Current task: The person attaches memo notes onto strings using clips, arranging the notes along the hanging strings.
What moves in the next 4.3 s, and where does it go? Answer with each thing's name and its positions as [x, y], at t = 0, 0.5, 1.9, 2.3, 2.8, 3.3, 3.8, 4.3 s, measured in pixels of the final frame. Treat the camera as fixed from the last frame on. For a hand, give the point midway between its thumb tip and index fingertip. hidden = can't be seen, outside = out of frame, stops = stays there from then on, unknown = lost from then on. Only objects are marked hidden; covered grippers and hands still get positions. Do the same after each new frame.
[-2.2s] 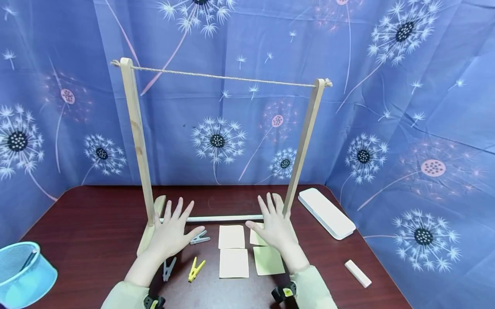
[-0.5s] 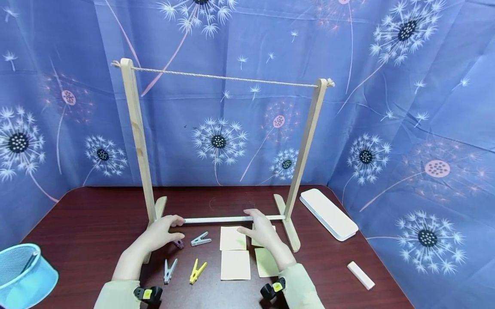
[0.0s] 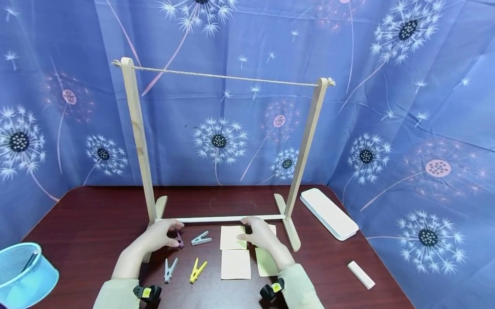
purple clothespin: [179, 241] [177, 240] [177, 242] [178, 242] [177, 241] [180, 234] [188, 226] [196, 219]
yellow memo note: [233, 237] [233, 237] [233, 238] [233, 238] [233, 237] [232, 233] [234, 229] [237, 224]
left hand: [183, 236] [181, 237] [177, 237] [178, 239] [177, 237] [181, 233] [187, 224] [194, 213]

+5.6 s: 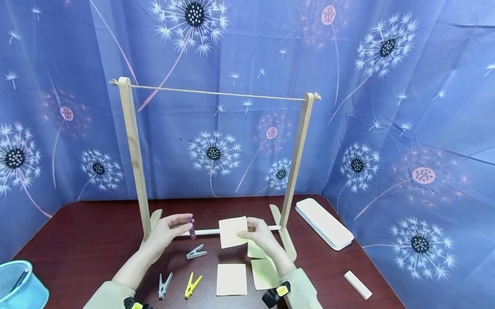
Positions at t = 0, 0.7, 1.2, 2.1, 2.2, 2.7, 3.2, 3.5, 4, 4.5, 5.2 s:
purple clothespin: [192, 229] [172, 176] [163, 128] [147, 60] [145, 59] [146, 68] [146, 76] [147, 81] [149, 86] stops
yellow memo note: [234, 232] [208, 204] [190, 172] [160, 120] [158, 118] [156, 113] [154, 112] [153, 111] stops
left hand: [194, 220] [175, 171] [167, 124] [147, 47] [147, 44] [149, 49] [150, 55] [152, 60] [154, 67] [154, 70] [156, 71]
right hand: [239, 230] [214, 201] [197, 170] [169, 117] [168, 116] [166, 111] [164, 109] [163, 108] [163, 108] [163, 107] [172, 115]

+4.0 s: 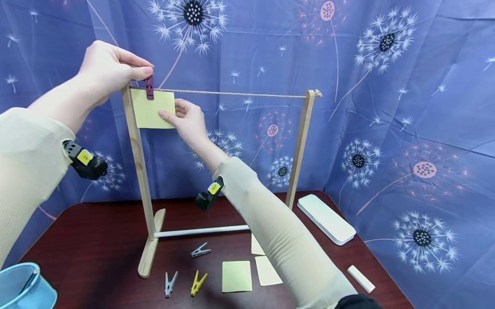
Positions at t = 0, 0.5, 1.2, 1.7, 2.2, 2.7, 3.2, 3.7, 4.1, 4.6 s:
left hand: [154, 67] [154, 70] [156, 71] [156, 71] [147, 59] [175, 125] [193, 192] [205, 228] [207, 240] [210, 246]
right hand: [164, 108] [164, 107] [173, 115] [186, 120] [207, 135] [225, 162] [244, 187] [256, 208] [260, 221] [265, 230]

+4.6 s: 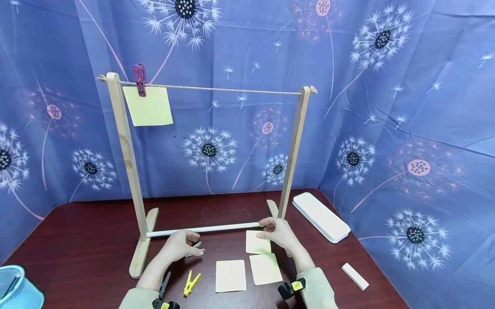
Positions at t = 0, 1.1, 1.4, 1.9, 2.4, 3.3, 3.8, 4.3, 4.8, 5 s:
yellow memo note: [258, 242] [258, 242] [258, 242] [258, 245] [257, 243] [256, 241] [256, 239] [254, 236] [250, 236] [248, 235]
right hand: [260, 229] [261, 243] [261, 243] [260, 238] [260, 239] [261, 232] [262, 230] [261, 230] [257, 230] [257, 230]

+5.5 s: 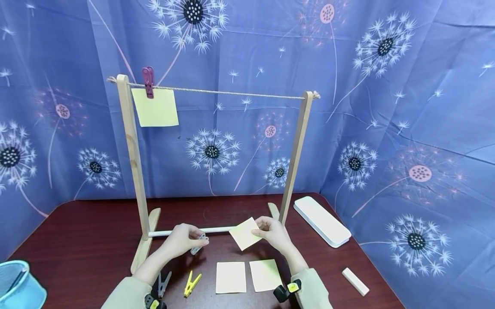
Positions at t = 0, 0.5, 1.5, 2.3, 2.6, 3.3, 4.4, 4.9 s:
gray clothespin: [199, 243] [196, 222] [197, 171] [197, 126] [198, 111] [191, 71] [195, 78] [196, 84]
yellow memo note: [245, 233] [239, 223] [221, 195] [208, 165] [206, 152] [204, 124] [197, 114] [198, 113]
left hand: [208, 239] [205, 216] [206, 168] [204, 125] [206, 107] [199, 64] [203, 59] [203, 65]
right hand: [255, 230] [248, 220] [231, 192] [219, 162] [218, 149] [216, 123] [210, 112] [210, 112]

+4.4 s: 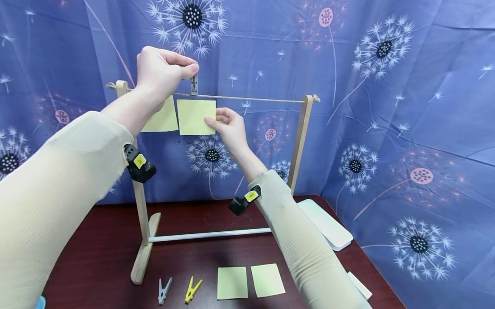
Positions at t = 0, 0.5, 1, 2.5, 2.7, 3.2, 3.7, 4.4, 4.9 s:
gray clothespin: [194, 82] [195, 88] stops
left hand: [201, 64] [202, 69] [203, 76] [203, 79] [202, 79] [194, 70] [190, 119] [182, 196] [184, 234]
right hand: [209, 116] [210, 115] [210, 114] [214, 121] [217, 123] [224, 130] [226, 152] [233, 210] [229, 237]

